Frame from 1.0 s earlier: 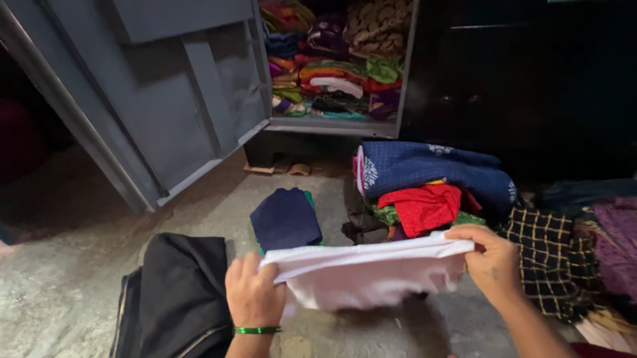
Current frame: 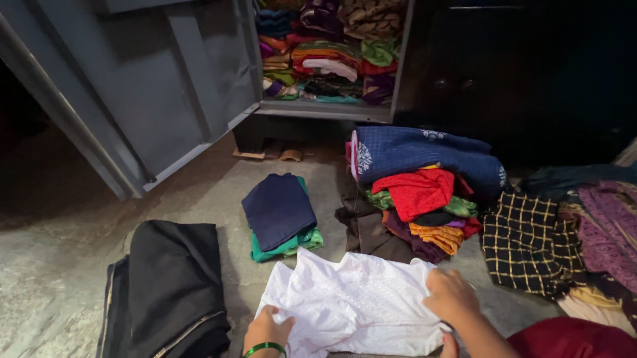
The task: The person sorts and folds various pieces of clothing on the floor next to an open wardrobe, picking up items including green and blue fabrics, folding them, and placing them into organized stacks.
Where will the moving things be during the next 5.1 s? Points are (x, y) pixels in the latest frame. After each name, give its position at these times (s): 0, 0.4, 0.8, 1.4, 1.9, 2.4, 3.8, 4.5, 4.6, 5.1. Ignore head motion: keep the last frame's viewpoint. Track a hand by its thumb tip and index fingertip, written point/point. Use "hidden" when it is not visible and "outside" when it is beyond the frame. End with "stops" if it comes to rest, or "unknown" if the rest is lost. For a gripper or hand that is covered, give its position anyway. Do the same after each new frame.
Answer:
white blouse: (353, 303) (353, 305) (348, 302) (348, 305) (350, 300) (363, 297) (365, 298) (370, 300) stops
left hand: (294, 319)/(277, 314) (281, 306)/(272, 306) (262, 322)/(251, 317) (273, 321)/(249, 315) (284, 322)/(263, 308) (282, 351)/(273, 343) (285, 317)/(293, 316) (288, 329)/(276, 325) (283, 326)/(271, 327) (285, 321)/(276, 326)
right hand: (430, 298)/(432, 285) (426, 297)/(429, 289) (421, 302)/(427, 304) (417, 307)/(433, 273) (422, 292)/(419, 257) (370, 331)/(363, 324) (323, 347)/(314, 329) (331, 322)/(332, 312) (338, 314)/(334, 314) (332, 317)/(338, 304)

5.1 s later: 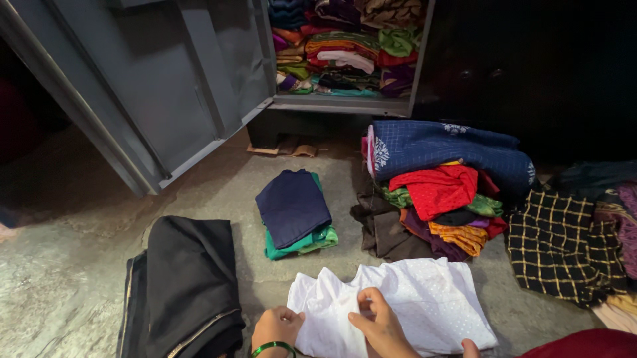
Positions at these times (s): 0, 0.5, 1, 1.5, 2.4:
white blouse: (392, 303) (392, 300) (390, 298) (345, 306) (350, 309)
left hand: (303, 318)/(293, 323) (304, 321)/(293, 310) (305, 321)/(281, 304) (270, 303)/(250, 287) (325, 324)/(314, 290)
right hand: (351, 316)/(357, 303) (353, 312)/(353, 307) (359, 322)/(351, 308) (394, 297)/(393, 272) (400, 287)/(407, 264)

